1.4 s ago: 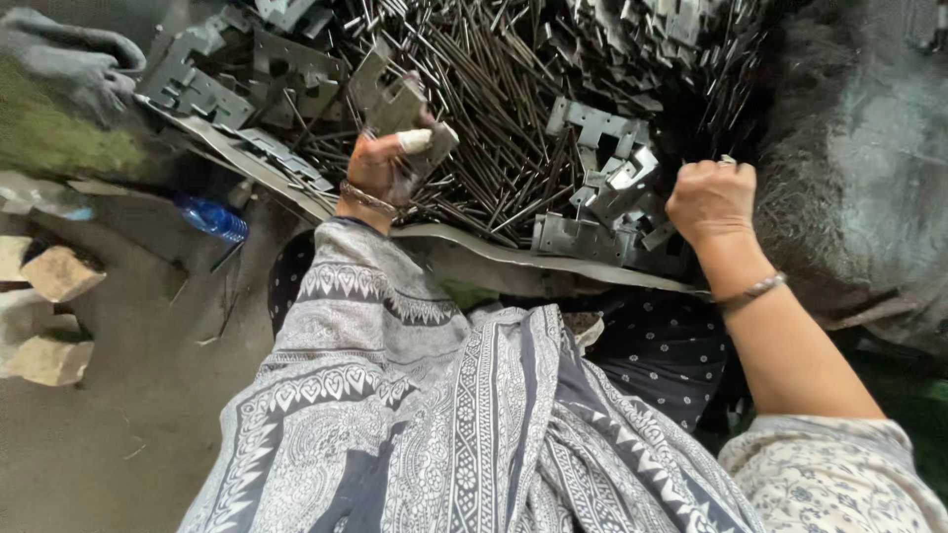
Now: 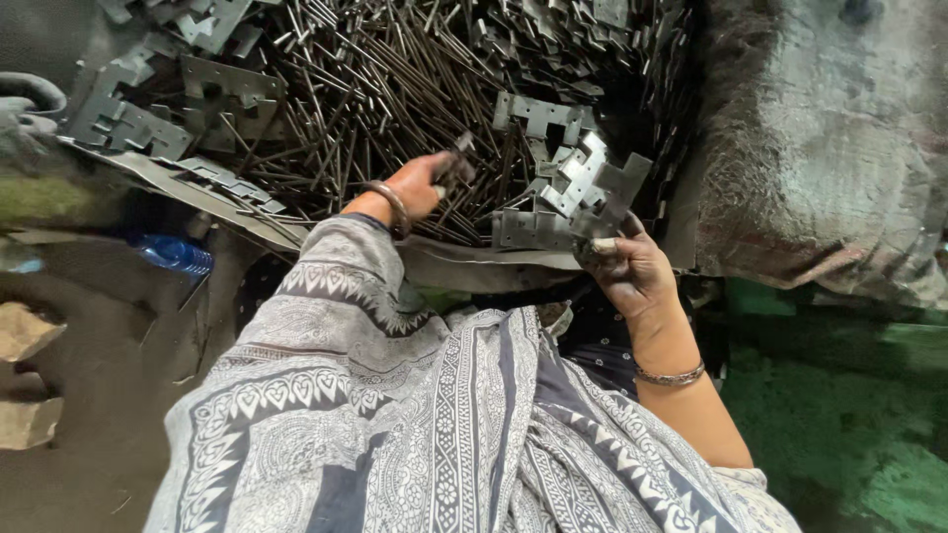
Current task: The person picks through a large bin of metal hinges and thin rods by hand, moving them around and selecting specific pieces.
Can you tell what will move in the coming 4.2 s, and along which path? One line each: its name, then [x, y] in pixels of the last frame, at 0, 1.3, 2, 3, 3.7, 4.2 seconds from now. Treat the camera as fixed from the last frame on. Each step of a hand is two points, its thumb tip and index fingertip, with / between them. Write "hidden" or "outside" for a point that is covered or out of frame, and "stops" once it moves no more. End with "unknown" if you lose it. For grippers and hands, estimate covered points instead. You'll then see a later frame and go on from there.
notched steel hinge leaf: [456, 160] [640, 136] [838, 126] [838, 126] [838, 126] hidden
notched steel hinge leaf: [616, 195] [648, 140] [850, 127] [850, 127] [850, 127] hidden
notched steel hinge leaf: [530, 231] [530, 231] [537, 218] [446, 218] [398, 166] [447, 176]
notched steel hinge leaf: hidden hidden hidden hidden [555, 216] [580, 217]
left hand: [448, 198]/[472, 178] [547, 200]/[523, 165] [513, 200]/[505, 189] [444, 204]/[437, 196] [387, 138]/[399, 123] [456, 183]/[461, 181]
right hand: [604, 242]/[607, 205] [669, 172]/[668, 144] [720, 135]/[739, 111] [679, 91]/[684, 87] [587, 211]/[591, 195] [606, 218]/[608, 209]

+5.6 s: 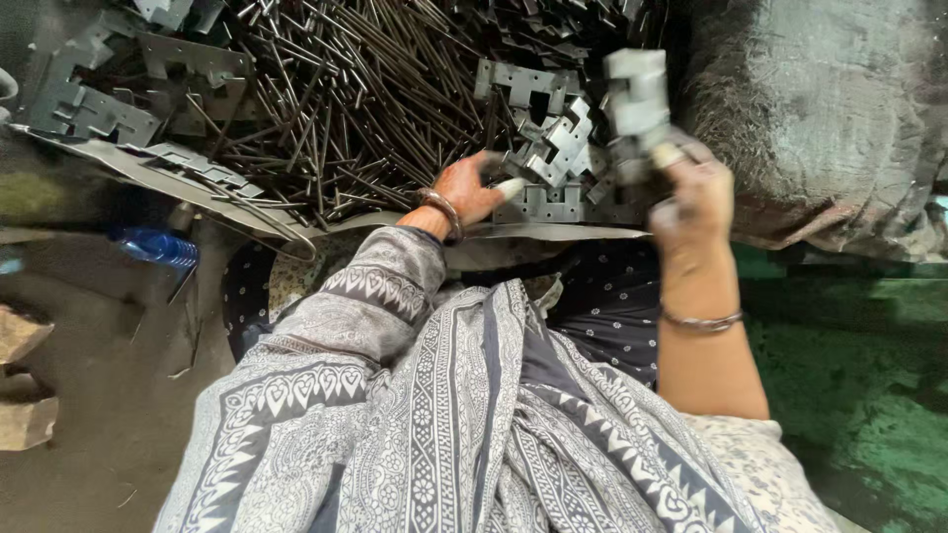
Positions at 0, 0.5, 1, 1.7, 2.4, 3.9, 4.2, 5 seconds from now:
notched steel hinge leaf: [634, 113] [819, 68] [847, 95] [847, 95] [847, 95] hidden hidden hidden
notched steel hinge leaf: [643, 116] [829, 71] [852, 95] [852, 95] [852, 95] hidden hidden hidden
notched steel hinge leaf: [539, 204] [539, 204] [504, 175] [443, 143] hidden [516, 161] [700, 110] [840, 114]
notched steel hinge leaf: hidden hidden hidden [584, 159] [605, 185] [528, 179] [709, 116] [851, 118]
left hand: [519, 189]/[499, 159] [517, 220]/[483, 183] [498, 187]/[497, 171] [442, 185]/[441, 123] [454, 208]/[470, 157] [520, 154]/[535, 163] [533, 203]/[541, 130] [502, 156]/[489, 139]
right hand: [661, 143]/[663, 131] [809, 109]/[831, 89] [601, 131]/[612, 110] [611, 165]/[614, 143] [593, 199]/[600, 179] [544, 218]/[527, 156] [716, 139]/[716, 102] [609, 77]/[652, 32]

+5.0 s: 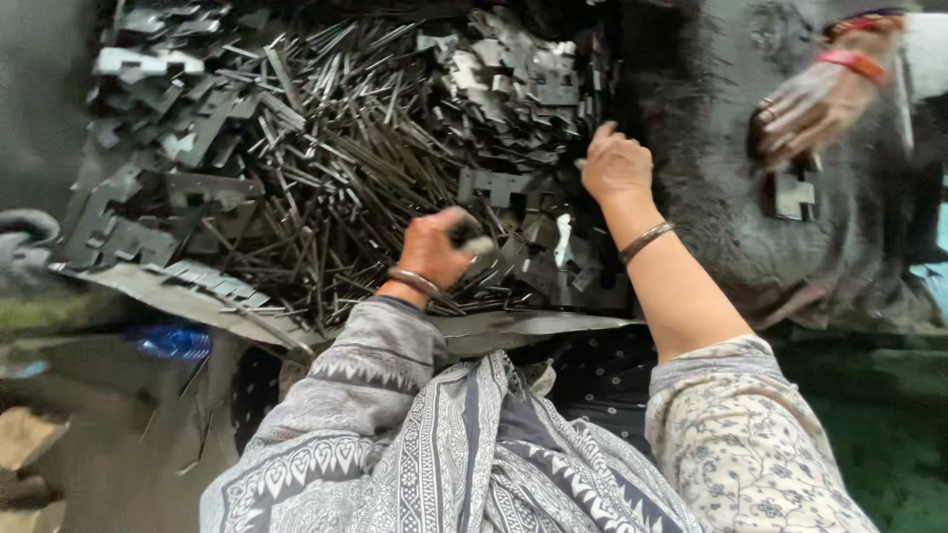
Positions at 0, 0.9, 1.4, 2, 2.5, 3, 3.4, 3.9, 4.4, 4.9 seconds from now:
notched steel hinge leaf: [471, 237] [399, 237] [413, 242] [477, 292] [775, 128] [750, 160] [750, 160] hidden hidden hidden
notched steel hinge leaf: hidden [515, 256] [545, 281] [493, 302] [785, 130] [763, 161] [763, 161] hidden hidden hidden
notched steel hinge leaf: hidden hidden hidden hidden hidden [530, 246] [431, 180] [451, 225] [410, 244] [517, 225]
notched steel hinge leaf: hidden hidden hidden hidden hidden hidden [555, 242] [578, 240] [571, 251] [530, 228]
left hand: [487, 241]/[474, 227] [431, 235]/[440, 226] [434, 237]/[447, 224] [492, 238]/[510, 233] [508, 272]/[530, 249] [520, 270]/[526, 269] [415, 177]/[394, 164] [451, 234]/[446, 202] [440, 237]/[452, 218] [531, 232]/[534, 218]
right hand: [581, 164]/[614, 126] [588, 248]/[601, 208] [599, 280]/[590, 238] [530, 289]/[536, 264] [790, 148]/[800, 121] [591, 223]/[603, 178] [568, 257]/[564, 195] [605, 240]/[608, 230] [583, 239]/[580, 211] [550, 244]/[543, 198]

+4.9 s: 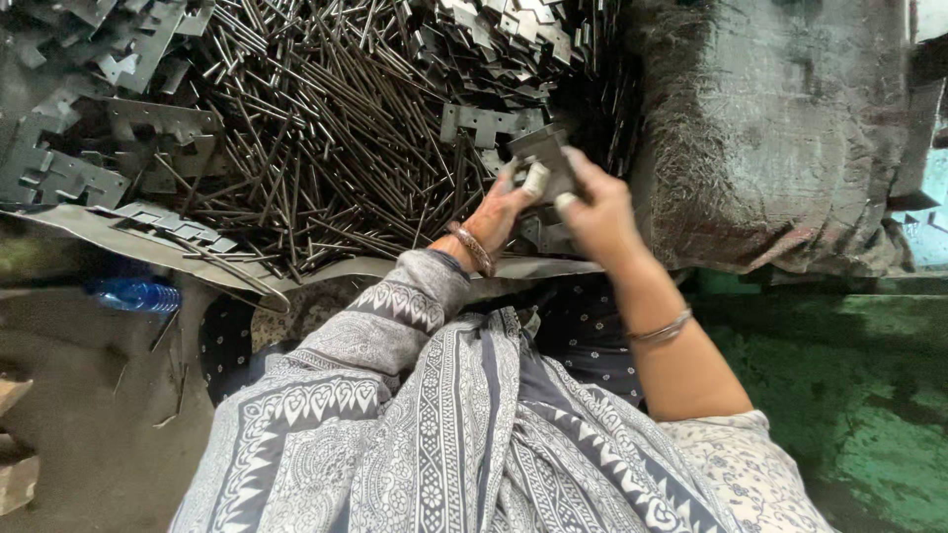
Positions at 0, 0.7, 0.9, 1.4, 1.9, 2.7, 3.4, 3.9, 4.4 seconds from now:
notched steel hinge leaf: [539, 170] [775, 115] [775, 115] [775, 115] hidden hidden hidden hidden hidden
notched steel hinge leaf: [551, 175] [788, 115] [788, 115] [788, 115] hidden hidden hidden hidden hidden
notched steel hinge leaf: hidden hidden [504, 175] [468, 161] [497, 170] [629, 156] [786, 95] stops
notched steel hinge leaf: hidden hidden hidden [587, 185] [646, 203] [639, 160] [796, 96] stops
notched steel hinge leaf: hidden hidden hidden hidden hidden hidden [550, 207] [453, 112] [498, 217]
left hand: [542, 185]/[543, 171] [516, 205]/[497, 189] [505, 185]/[500, 174] [472, 174]/[483, 133] [492, 184]/[497, 163] [554, 217]/[554, 176] [512, 234]/[531, 211] [422, 144]/[414, 129] [477, 211]/[483, 198]
right hand: [562, 197]/[557, 148] [672, 150]/[673, 121] [562, 218]/[578, 164] [602, 192]/[602, 166] [655, 185]/[641, 164] [651, 185]/[655, 141] [603, 150]/[607, 117] [574, 182]/[577, 157] [634, 135]/[632, 116]

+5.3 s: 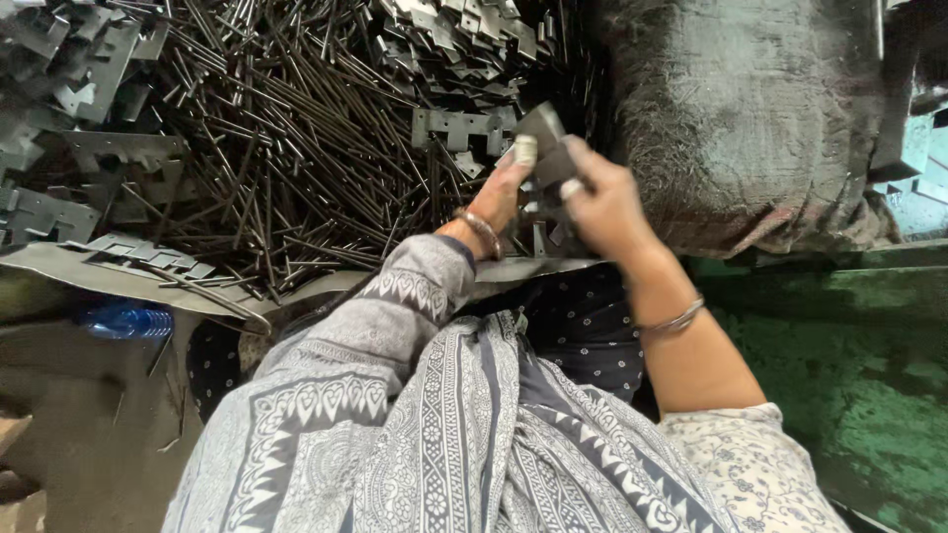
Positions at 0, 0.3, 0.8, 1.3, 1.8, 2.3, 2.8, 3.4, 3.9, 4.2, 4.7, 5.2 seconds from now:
notched steel hinge leaf: [542, 155] [798, 44] [756, 101] [756, 101] [756, 101] hidden hidden hidden hidden hidden hidden hidden
notched steel hinge leaf: [555, 166] [807, 49] [768, 102] [768, 102] [768, 102] hidden hidden hidden hidden hidden hidden hidden
notched steel hinge leaf: hidden hidden [525, 176] [406, 142] [467, 189] [393, 155] [569, 152] [753, 70] [734, 110] [734, 110] [734, 110] hidden
notched steel hinge leaf: hidden hidden hidden hidden [539, 190] [556, 143] [581, 162] [763, 73] [744, 111] [744, 111] [744, 111] hidden
notched steel hinge leaf: hidden hidden hidden hidden hidden hidden hidden [535, 180] [410, 155] [501, 172] [485, 162] [471, 183]
notched steel hinge leaf: hidden hidden hidden hidden hidden hidden hidden hidden hidden hidden [563, 163] [492, 201]
left hand: [526, 156]/[541, 147] [508, 188]/[503, 161] [512, 184]/[514, 172] [409, 116]/[408, 95] [477, 192]/[474, 189] [377, 110]/[399, 110] [573, 142]/[557, 138] [551, 235]/[540, 215] [408, 135]/[412, 118] [479, 197]/[490, 177] [486, 176]/[490, 165] [455, 159]/[501, 164]
right hand: [567, 180]/[562, 136] [778, 103]/[806, 41] [580, 168]/[603, 145] [600, 190]/[604, 148] [545, 227]/[552, 174] [567, 180]/[562, 143] [597, 183]/[605, 126] [741, 105]/[762, 66] [585, 127]/[589, 120] [597, 122]/[606, 108] [598, 175]/[597, 159] [503, 247]/[500, 196]

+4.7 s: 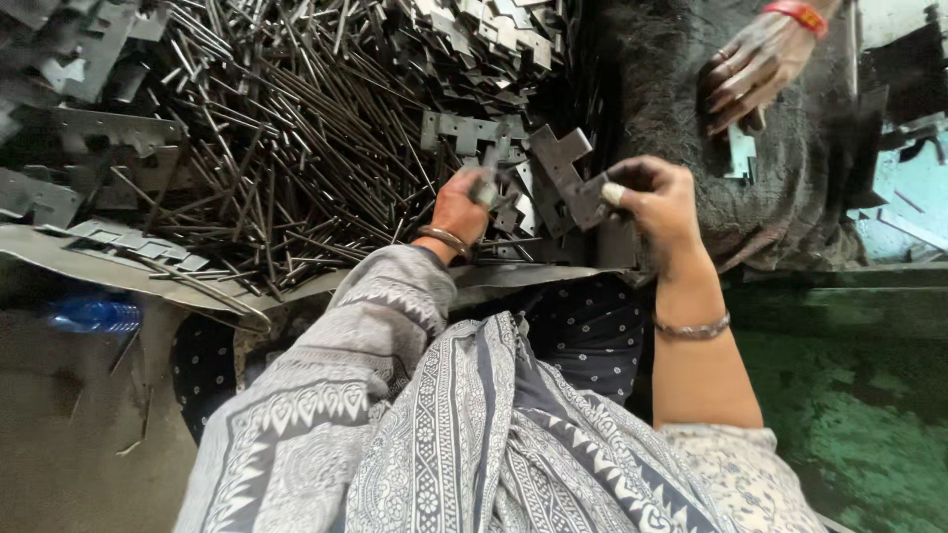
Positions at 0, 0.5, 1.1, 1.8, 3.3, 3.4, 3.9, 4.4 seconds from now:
notched steel hinge leaf: [492, 170] [481, 191] [812, 88] [731, 132] [731, 132] hidden hidden hidden
notched steel hinge leaf: [572, 175] [500, 209] [821, 92] [743, 130] [743, 130] hidden hidden hidden
notched steel hinge leaf: hidden hidden hidden hidden [496, 169] [470, 190] [548, 170] [738, 90]
notched steel hinge leaf: hidden hidden hidden hidden [641, 212] [614, 202] [563, 177] [748, 93]
left hand: [493, 184]/[497, 173] [466, 166]/[510, 173] [550, 197]/[536, 151] [541, 223]/[531, 198] [505, 191]/[515, 179] [485, 161]/[508, 159] [524, 159]/[526, 150] [455, 145]/[437, 112]
right hand: [605, 188]/[605, 173] [511, 255]/[510, 205] [805, 123]/[837, 68] [587, 164]/[581, 152] [669, 169]/[659, 165] [635, 166]/[639, 147] [575, 191]/[573, 150] [739, 129]/[759, 81]

